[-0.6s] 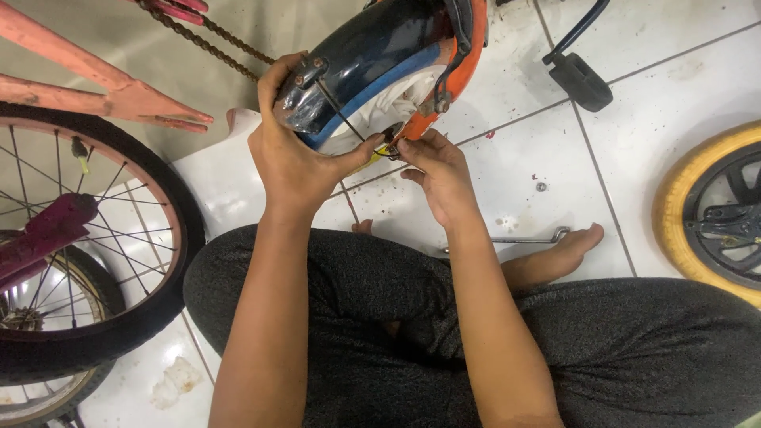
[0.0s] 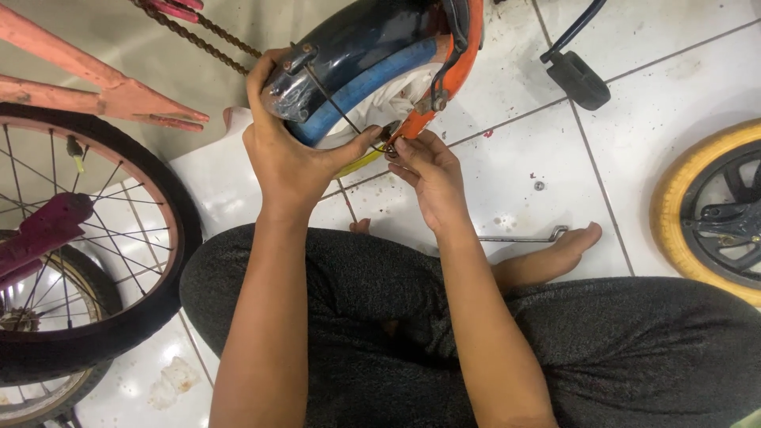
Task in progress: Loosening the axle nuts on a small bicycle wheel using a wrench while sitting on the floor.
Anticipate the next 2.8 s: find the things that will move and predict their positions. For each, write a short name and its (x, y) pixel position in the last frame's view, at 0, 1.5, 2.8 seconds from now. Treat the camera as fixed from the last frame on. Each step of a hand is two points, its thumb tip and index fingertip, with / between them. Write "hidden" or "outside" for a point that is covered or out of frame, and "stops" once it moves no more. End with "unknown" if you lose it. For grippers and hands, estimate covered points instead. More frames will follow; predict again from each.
left hand: (378, 129)/(278, 56) (383, 132)/(306, 122) (367, 135)/(309, 115)

